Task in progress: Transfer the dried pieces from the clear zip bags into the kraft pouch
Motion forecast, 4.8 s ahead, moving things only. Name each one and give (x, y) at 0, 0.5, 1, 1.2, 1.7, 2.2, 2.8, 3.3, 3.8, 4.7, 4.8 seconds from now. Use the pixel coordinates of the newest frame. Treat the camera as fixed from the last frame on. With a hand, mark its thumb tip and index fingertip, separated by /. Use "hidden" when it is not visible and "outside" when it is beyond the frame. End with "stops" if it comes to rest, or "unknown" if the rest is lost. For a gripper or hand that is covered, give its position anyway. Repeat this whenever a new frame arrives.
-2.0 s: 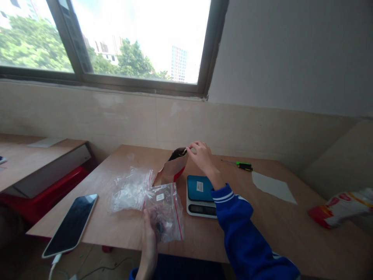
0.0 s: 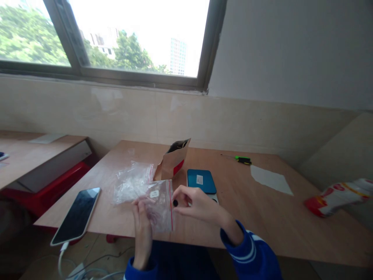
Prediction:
clear zip bag with red seal and white label: (156, 205) (135, 206) (136, 188) (138, 182) (135, 182) stops
kraft pouch with red label: (173, 162) (173, 162) (173, 162) (173, 162) (173, 162) (174, 160) (174, 153) stops
left hand: (141, 201)/(146, 199) (117, 203)/(122, 200) (126, 181)/(127, 179) (127, 171)/(125, 170) (149, 185)/(148, 179) (160, 168)/(157, 155) unknown
right hand: (175, 209)/(174, 202) (181, 143)/(175, 137) (190, 150)/(185, 144) (191, 153)/(188, 146) (196, 143)/(195, 138) (191, 141)/(188, 141) (191, 137)/(191, 141) (190, 137)/(191, 142) (193, 142)/(192, 142) (249, 207)/(247, 205) (250, 208)/(247, 206)

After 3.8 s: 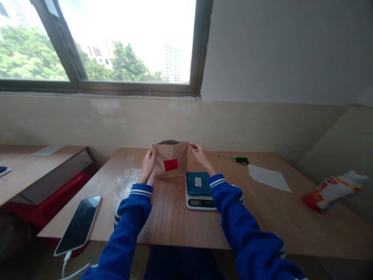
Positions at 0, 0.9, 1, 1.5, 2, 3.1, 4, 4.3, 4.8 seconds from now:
left hand: (155, 150)/(157, 151) (205, 221)/(210, 227) (220, 232)/(226, 241) (241, 275)/outside outside unknown
right hand: (189, 145)/(189, 146) (248, 207)/(246, 205) (248, 208)/(246, 206) (250, 210)/(249, 208) (249, 210)/(248, 207) (249, 209)/(248, 208) (236, 203)/(231, 206) (221, 201)/(215, 202) (215, 195)/(209, 193)

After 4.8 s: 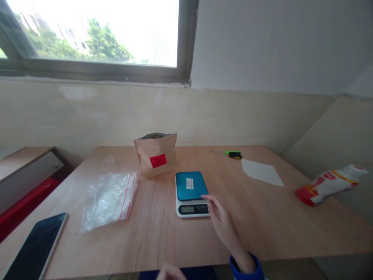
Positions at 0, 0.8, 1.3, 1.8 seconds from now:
right hand: (209, 202)/(202, 198) (165, 143)/(158, 147) (158, 145)/(158, 147) (174, 122)/(174, 124)

